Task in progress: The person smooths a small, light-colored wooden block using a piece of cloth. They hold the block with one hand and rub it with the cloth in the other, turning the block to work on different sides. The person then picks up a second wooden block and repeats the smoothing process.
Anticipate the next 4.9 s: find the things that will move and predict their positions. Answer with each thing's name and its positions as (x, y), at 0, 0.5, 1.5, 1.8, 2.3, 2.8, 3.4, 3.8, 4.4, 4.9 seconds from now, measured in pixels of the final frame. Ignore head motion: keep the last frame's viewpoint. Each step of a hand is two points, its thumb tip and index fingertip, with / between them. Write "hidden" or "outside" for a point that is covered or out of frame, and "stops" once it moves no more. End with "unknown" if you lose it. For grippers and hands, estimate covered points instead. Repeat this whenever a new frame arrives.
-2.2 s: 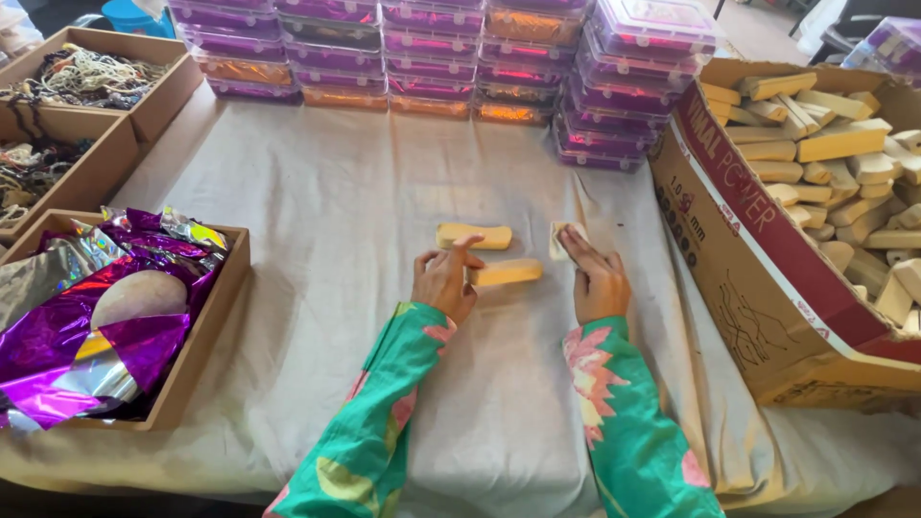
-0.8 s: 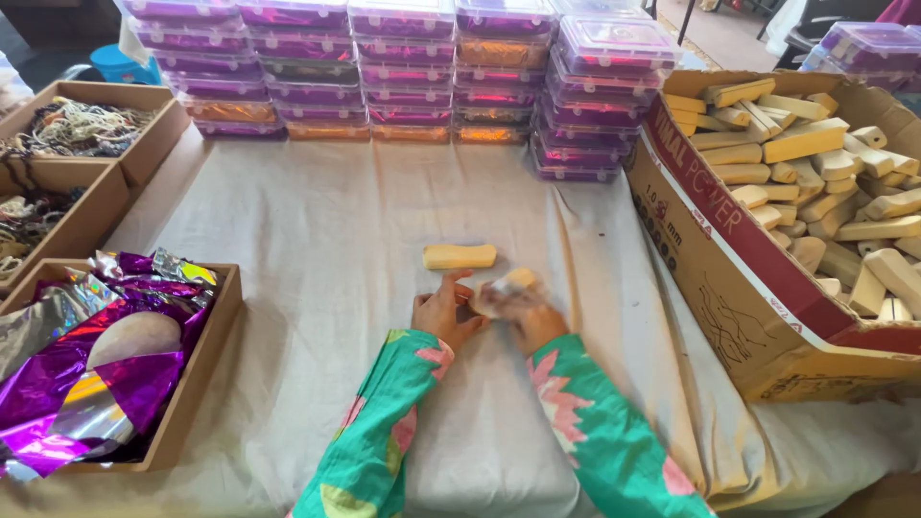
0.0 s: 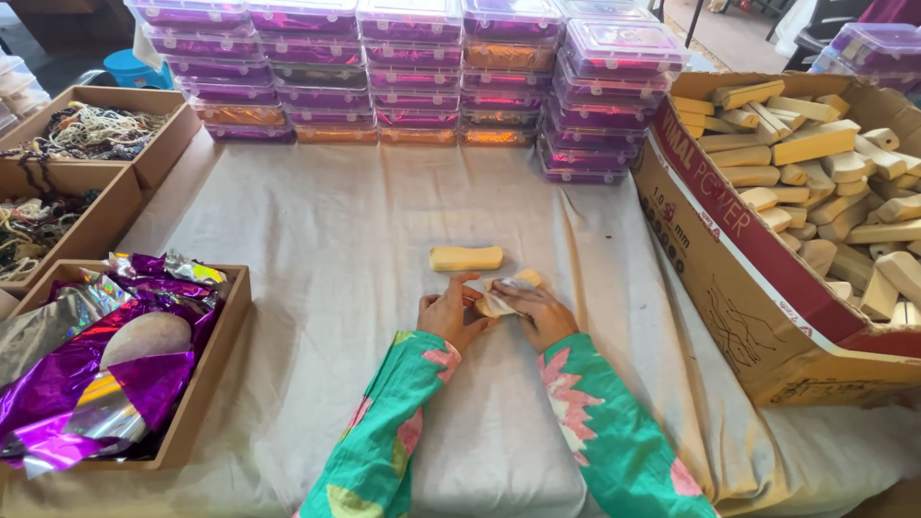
small whitish cloth: (494, 298) (499, 300) (497, 300) (513, 285) (504, 295) (493, 301) stops

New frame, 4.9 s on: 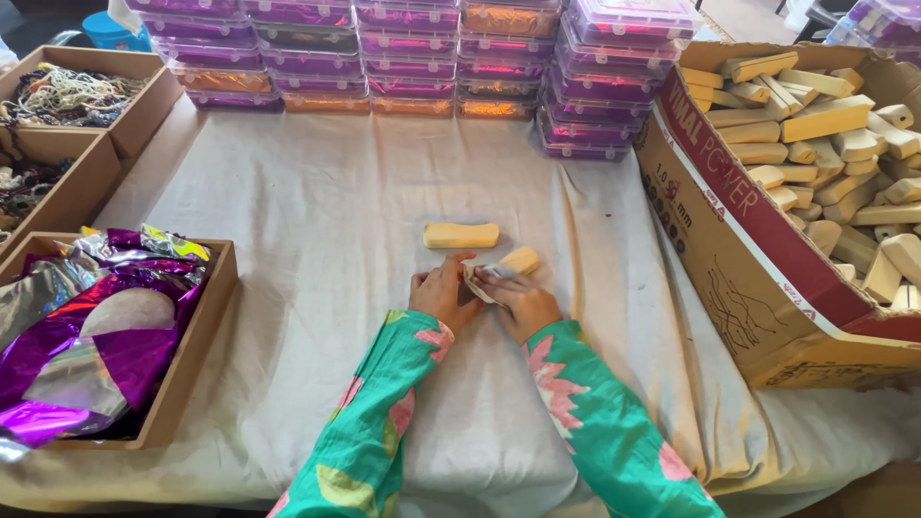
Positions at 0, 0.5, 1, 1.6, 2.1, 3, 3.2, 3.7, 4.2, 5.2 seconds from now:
small whitish cloth: (482, 281) (483, 283) (488, 283) (492, 277) (494, 278) (492, 279) (510, 266) (515, 260) (512, 256) (457, 272)
left hand: (484, 304)/(472, 256) (484, 302)/(467, 253) (483, 304)/(469, 275) (487, 302)/(471, 276) (484, 303)/(471, 273) (486, 302)/(471, 276) (489, 302)/(473, 275) (488, 302)/(474, 274) (488, 302)/(476, 274) (465, 282)/(446, 254)
right hand: (502, 305)/(477, 280) (506, 306)/(489, 291) (509, 304)/(488, 286) (515, 298)/(486, 275) (516, 296)/(490, 275) (511, 302)/(490, 286) (530, 285)/(516, 271) (536, 279)/(514, 255) (532, 278)/(513, 253) (488, 306)/(458, 279)

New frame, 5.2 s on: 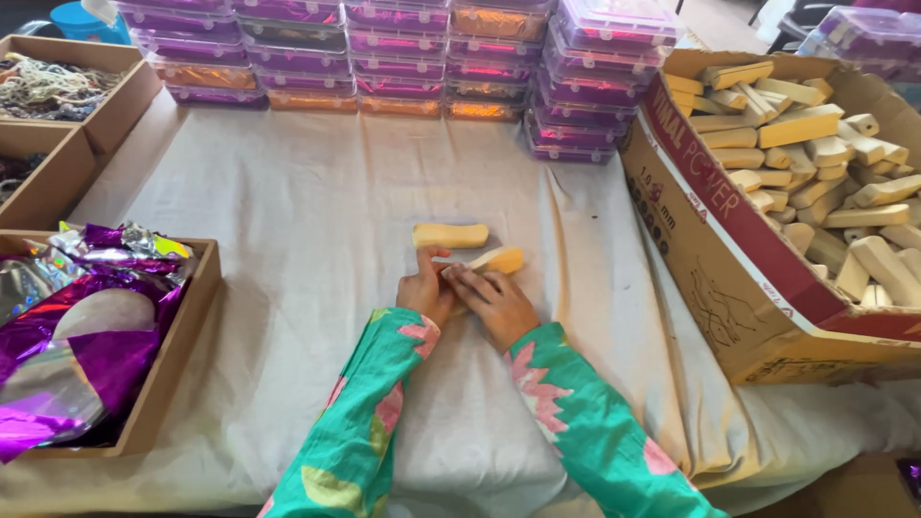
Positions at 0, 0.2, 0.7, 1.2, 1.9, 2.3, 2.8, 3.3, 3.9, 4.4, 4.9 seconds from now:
light wooden block: (488, 266) (491, 275) (493, 272) (493, 274) (492, 270) (492, 271) (490, 272) (493, 272) (498, 269) (501, 267) (518, 276)
small whitish cloth: (452, 272) (482, 264) (527, 252) (501, 265) (508, 252) (498, 257) (505, 256) (499, 260) (497, 257) (534, 260) (539, 259)
left hand: (459, 282)/(440, 254) (473, 290)/(456, 257) (473, 294)/(455, 253) (473, 297)/(456, 252) (474, 296)/(457, 249) (475, 296)/(455, 250) (473, 296)/(456, 249) (474, 297)/(458, 249) (476, 295)/(464, 256) (484, 293)/(485, 268) (499, 292)/(501, 275)
right hand: (482, 306)/(453, 279) (518, 283)/(486, 254) (541, 268)/(516, 243) (526, 291)/(491, 261) (534, 273)/(503, 245) (523, 277)/(493, 251) (527, 277)/(499, 256) (522, 281)/(491, 256) (514, 271)/(494, 253) (538, 258)/(531, 236) (542, 245)/(550, 219)

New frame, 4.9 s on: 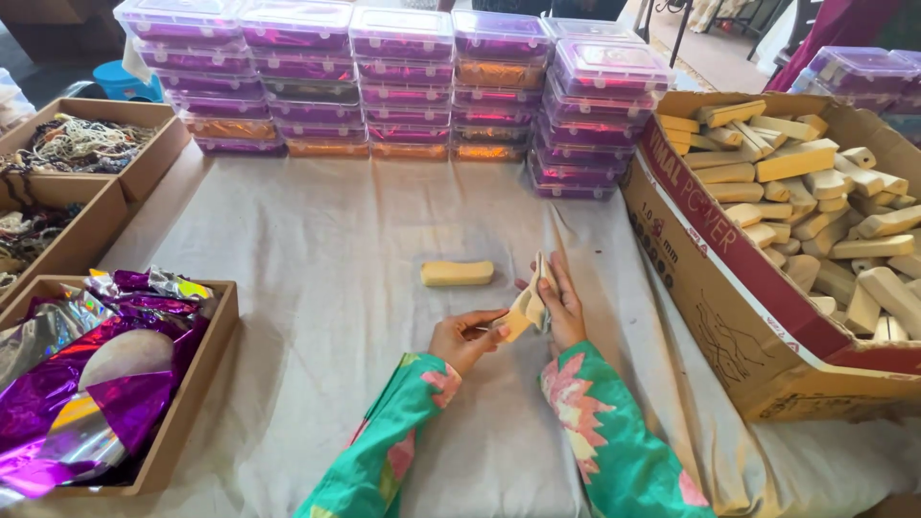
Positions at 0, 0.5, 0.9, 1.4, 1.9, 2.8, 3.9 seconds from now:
light wooden block: (521, 312) (516, 312) (465, 295) (517, 318) (532, 318) (553, 325) (524, 320)
small whitish cloth: (541, 295) (530, 307) (497, 326) (540, 300) (542, 285) (575, 294) (558, 297)
left hand: (502, 328)/(504, 311) (527, 360)/(489, 275) (478, 318)/(438, 262) (516, 341)/(496, 320) (530, 360)/(519, 320) (529, 365)/(522, 329) (504, 333)/(504, 305)
right hand: (544, 281)/(550, 255) (531, 289)/(508, 282) (494, 313)/(486, 296) (546, 285)/(533, 276) (557, 284)/(526, 281) (592, 277)/(570, 282) (570, 278)/(553, 290)

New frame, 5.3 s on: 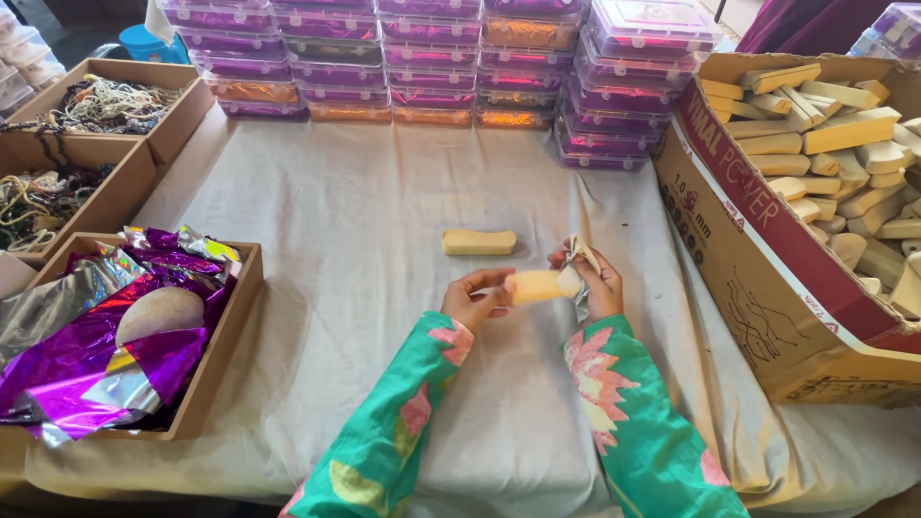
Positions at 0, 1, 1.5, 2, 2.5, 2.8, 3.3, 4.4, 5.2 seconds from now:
light wooden block: (541, 286) (530, 287) (525, 281) (525, 282) (528, 282) (520, 284) (527, 278) (511, 279) (517, 278)
small whitish cloth: (580, 269) (493, 288) (504, 284) (511, 283) (516, 282) (531, 277) (527, 284) (532, 266) (533, 265)
left hand: (509, 284)/(510, 271) (508, 306)/(492, 270) (497, 307)/(482, 267) (499, 308)/(481, 269) (505, 312)/(494, 280) (511, 307)/(492, 280) (507, 305)/(493, 280) (493, 293)/(489, 270) (505, 301)/(498, 285)
right hand: (578, 256)/(567, 242) (500, 310)/(494, 281) (516, 312)/(489, 293) (524, 308)/(491, 285) (524, 308)/(496, 288) (550, 292)/(528, 275) (537, 297)/(517, 280) (552, 278)/(535, 261) (551, 276)/(536, 260)

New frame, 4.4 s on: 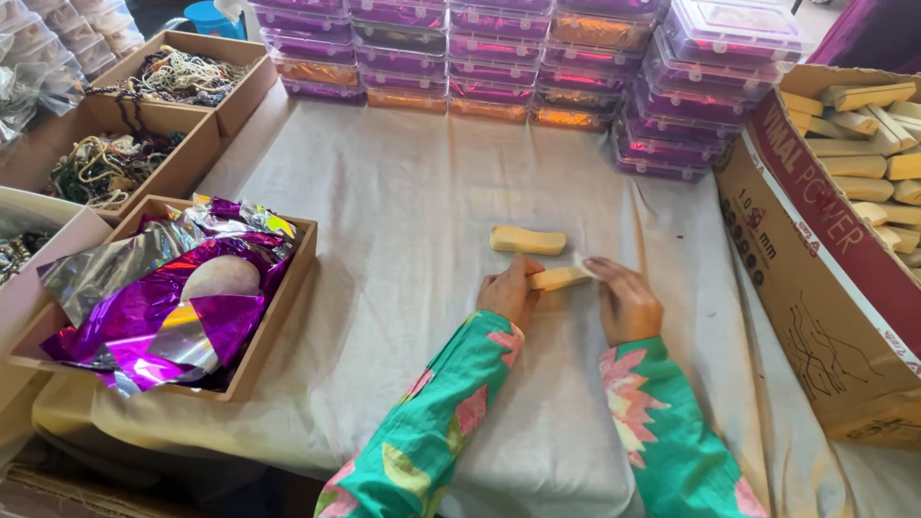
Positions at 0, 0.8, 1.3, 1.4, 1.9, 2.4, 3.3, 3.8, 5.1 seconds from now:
light wooden block: (558, 278) (564, 278) (560, 281) (558, 281) (566, 278) (574, 277) (568, 281) (574, 281) (537, 266)
small whitish cloth: (586, 266) (586, 266) (571, 279) (583, 281) (548, 279) (568, 282) (589, 267) (596, 268) (601, 273)
left hand: (538, 291)/(536, 266) (550, 299)/(544, 282) (544, 298)/(536, 255) (543, 298)/(533, 251) (540, 296)/(528, 242) (549, 310)/(536, 243) (552, 309)/(541, 259) (561, 302)/(544, 267) (520, 280)/(522, 269)
right hand: (605, 281)/(590, 261) (604, 278)/(590, 260) (582, 301)/(565, 281) (598, 292)/(582, 272) (562, 299)/(548, 280) (573, 295)/(561, 279) (607, 282)/(589, 263) (611, 288)/(593, 267) (615, 277)/(604, 263)

